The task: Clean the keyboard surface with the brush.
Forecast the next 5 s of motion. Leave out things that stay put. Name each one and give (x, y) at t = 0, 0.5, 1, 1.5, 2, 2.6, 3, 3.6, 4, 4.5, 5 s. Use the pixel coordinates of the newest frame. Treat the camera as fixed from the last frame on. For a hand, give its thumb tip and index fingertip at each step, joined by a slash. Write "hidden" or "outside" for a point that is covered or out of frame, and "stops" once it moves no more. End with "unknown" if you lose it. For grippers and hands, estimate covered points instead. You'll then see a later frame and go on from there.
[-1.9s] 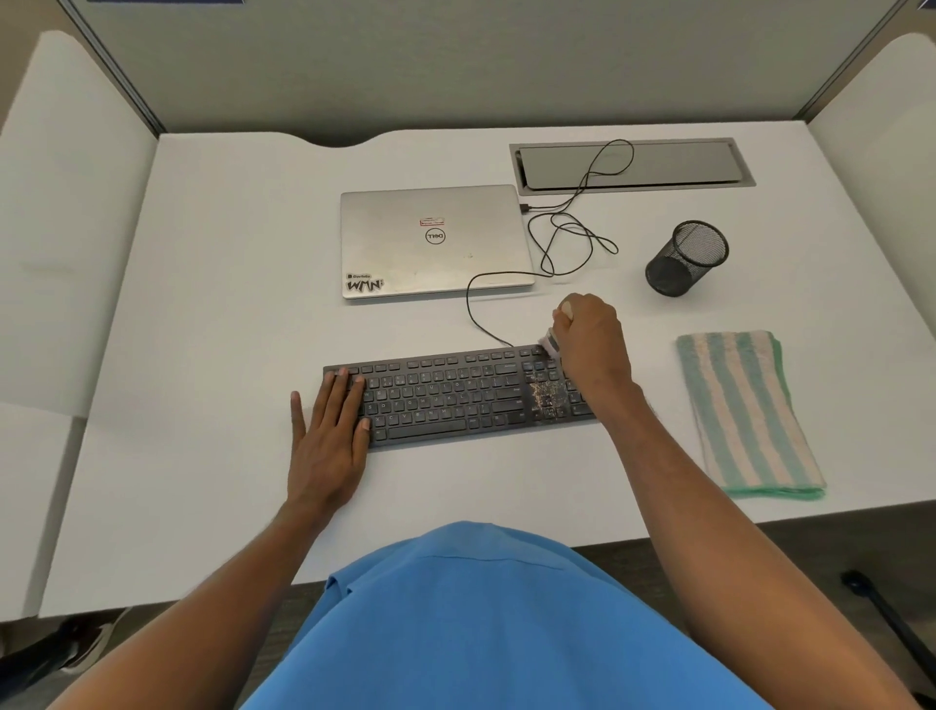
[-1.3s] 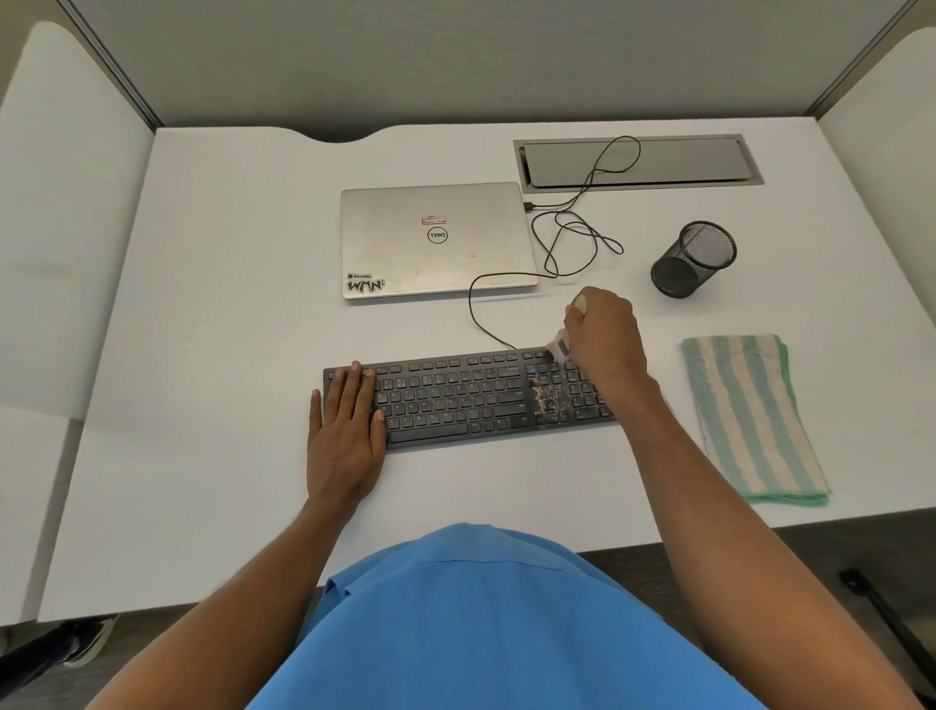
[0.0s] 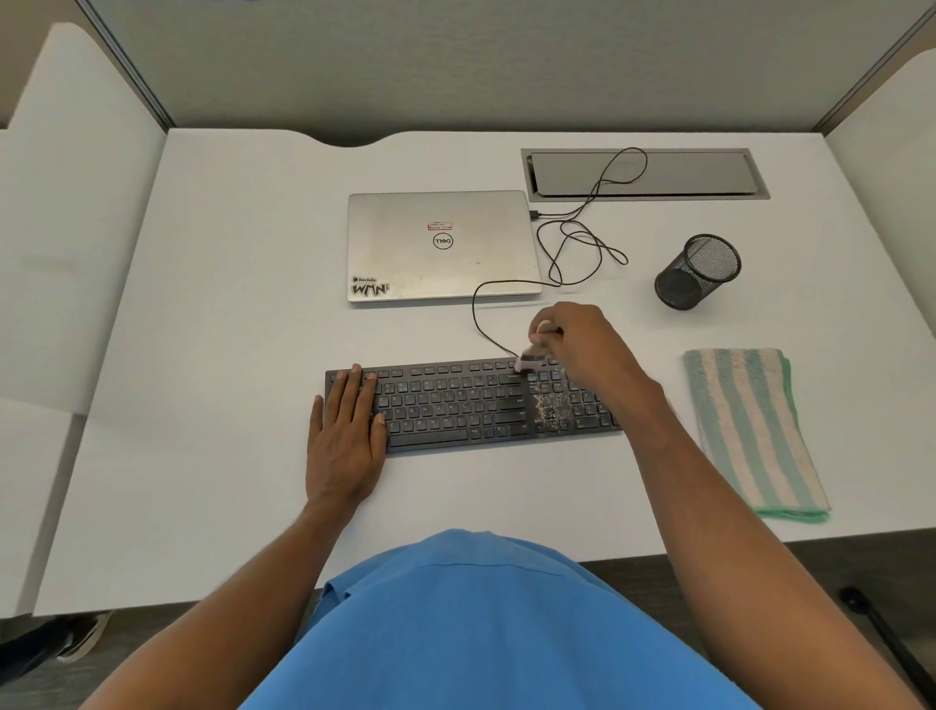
small cleaning brush: (534, 353) (549, 348) (568, 353) (570, 362) (551, 373) (560, 367) (547, 360) (542, 358) (560, 361) stops
right hand: (550, 337)/(539, 344) (565, 326)/(555, 328) (576, 337)/(567, 344) (580, 338)/(570, 339) (570, 353)/(559, 354) (576, 355)/(562, 353) (560, 332)/(562, 350) (556, 329)/(559, 348) (576, 322)/(578, 339) (570, 339)/(561, 350) (583, 339)/(582, 349)

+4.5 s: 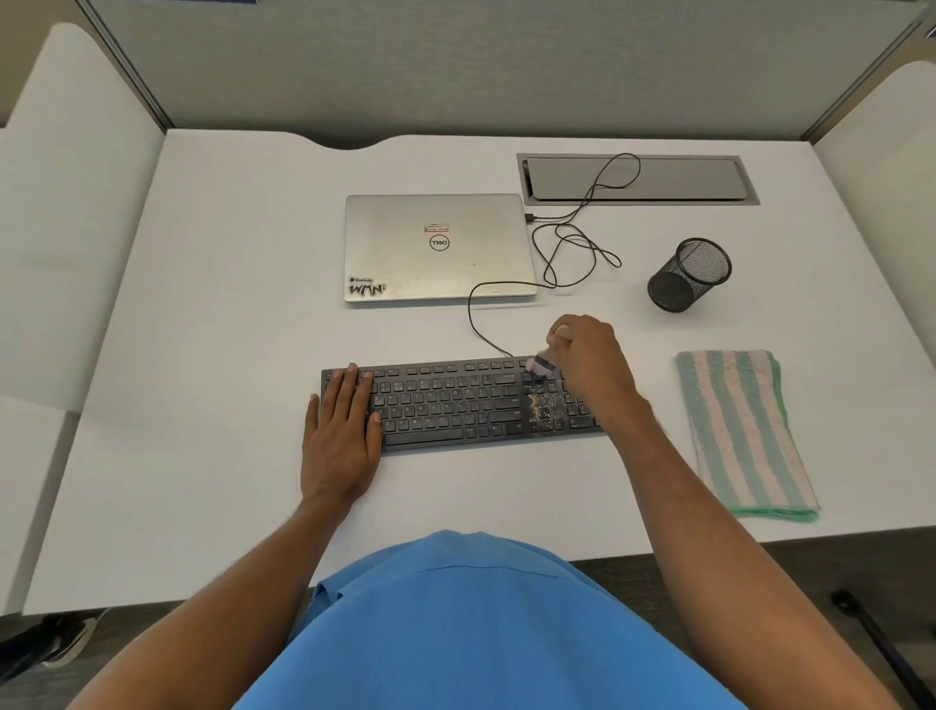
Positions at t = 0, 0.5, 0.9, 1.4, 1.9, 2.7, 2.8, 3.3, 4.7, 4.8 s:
small cleaning brush: (546, 360) (549, 357) (555, 367) (560, 377) (555, 379) (567, 367) (533, 370) (568, 368) (543, 371) (539, 375)
right hand: (564, 339)/(556, 349) (577, 338)/(576, 349) (569, 336)/(572, 347) (575, 343)/(575, 357) (572, 358)/(570, 367) (573, 351)/(560, 358) (548, 350)/(540, 359) (572, 349)/(560, 355) (560, 344)/(560, 356) (553, 349)/(554, 362)

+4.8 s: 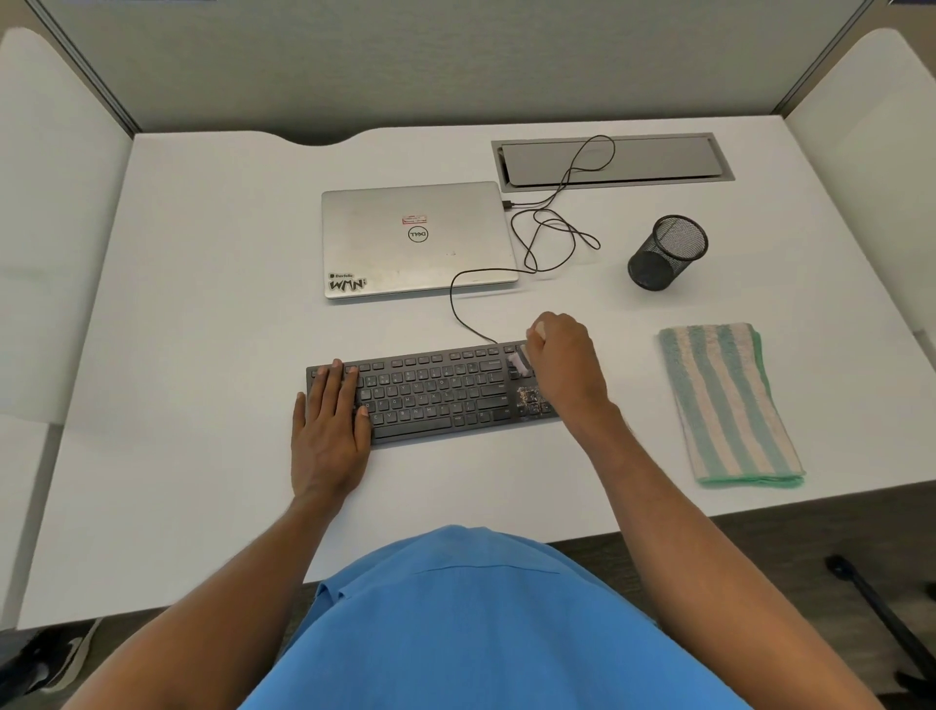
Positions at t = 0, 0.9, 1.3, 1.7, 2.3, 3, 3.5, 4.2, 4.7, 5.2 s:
small cleaning brush: (522, 359) (530, 382) (527, 385) (525, 376) (527, 386) (523, 395) (543, 395) (520, 392) (520, 395) (550, 406)
right hand: (534, 332)/(536, 345) (542, 337)/(547, 351) (545, 357)/(546, 378) (540, 351)/(542, 369) (549, 359)/(548, 376) (539, 383)/(534, 387) (554, 385)/(548, 387) (532, 374)/(524, 380) (528, 386)/(518, 388) (569, 396)/(550, 399)

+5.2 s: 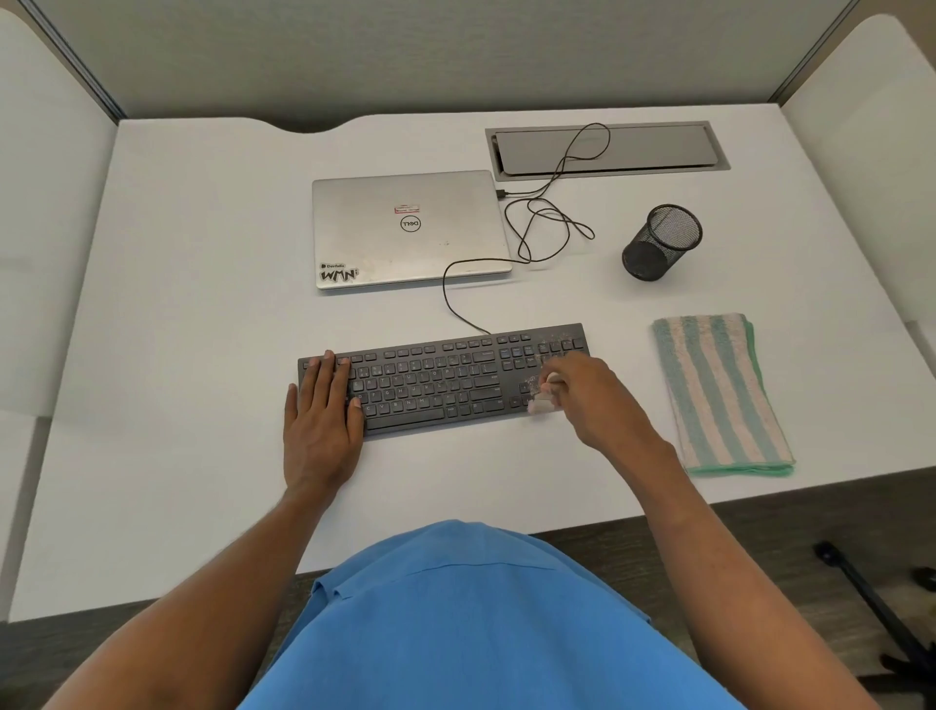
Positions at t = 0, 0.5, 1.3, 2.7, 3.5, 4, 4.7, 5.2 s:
small cleaning brush: (543, 397) (540, 402) (508, 401) (536, 400) (531, 379) (522, 378) (509, 379) (510, 383)
right hand: (562, 386)/(543, 390) (557, 389)/(543, 394) (518, 388)/(509, 392) (554, 389)/(537, 392) (541, 362)/(532, 358) (532, 363)/(519, 359) (532, 363)/(520, 370) (525, 363)/(514, 368)

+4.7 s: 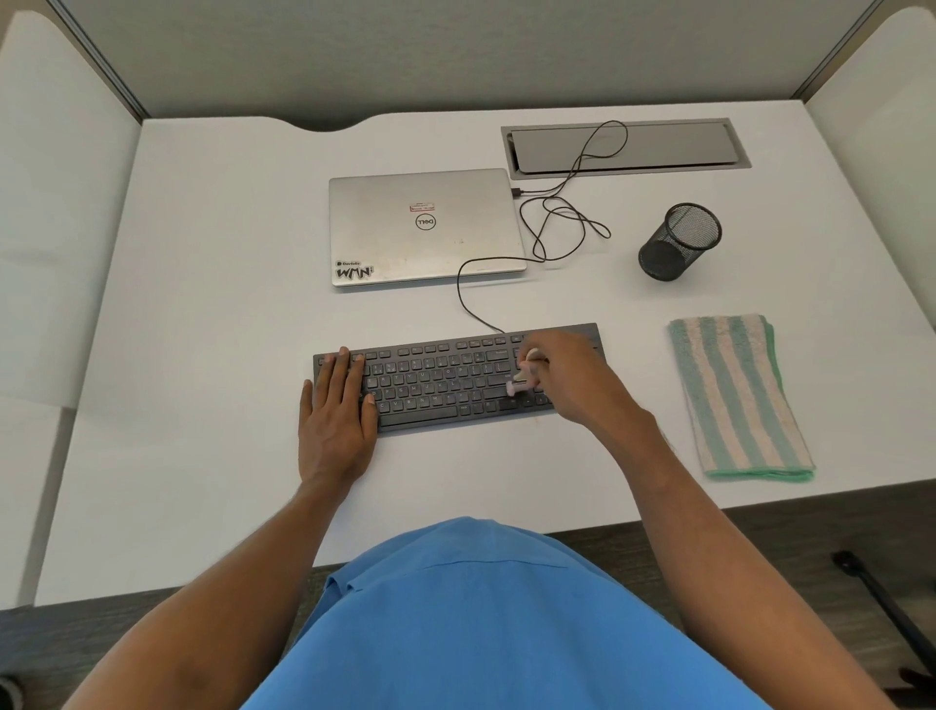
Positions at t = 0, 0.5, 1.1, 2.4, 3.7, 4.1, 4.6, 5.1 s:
small cleaning brush: (524, 378) (524, 381) (532, 383) (549, 371) (561, 385) (558, 409) (541, 386) (539, 372)
right hand: (546, 361)/(534, 368) (540, 362)/(529, 367) (556, 365)/(542, 375) (573, 354)/(559, 359) (580, 362)/(573, 377) (575, 385)/(570, 397) (565, 367)/(549, 373) (562, 357)/(547, 363)

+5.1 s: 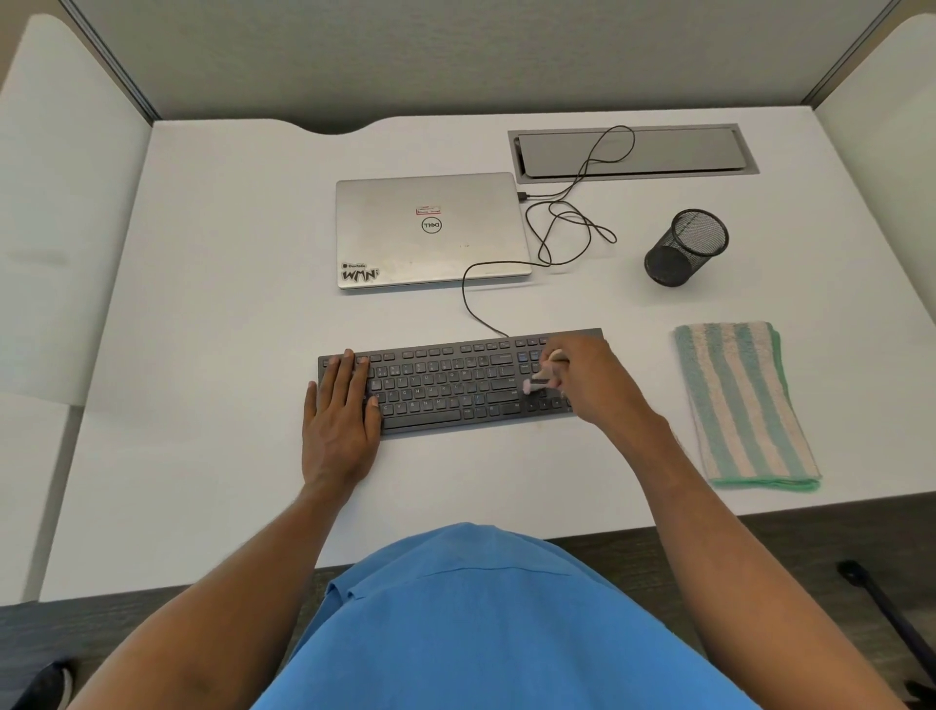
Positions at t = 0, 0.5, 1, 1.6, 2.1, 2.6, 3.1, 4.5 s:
small cleaning brush: (543, 378) (539, 374) (546, 373) (552, 380) (555, 381) (554, 382) (565, 391) (574, 396)
right hand: (566, 363)/(551, 369) (567, 358)/(551, 368) (573, 359)/(558, 370) (577, 362)/(565, 368) (584, 364)/(568, 372) (575, 364)/(565, 375) (588, 369)/(581, 380) (592, 373)/(588, 386)

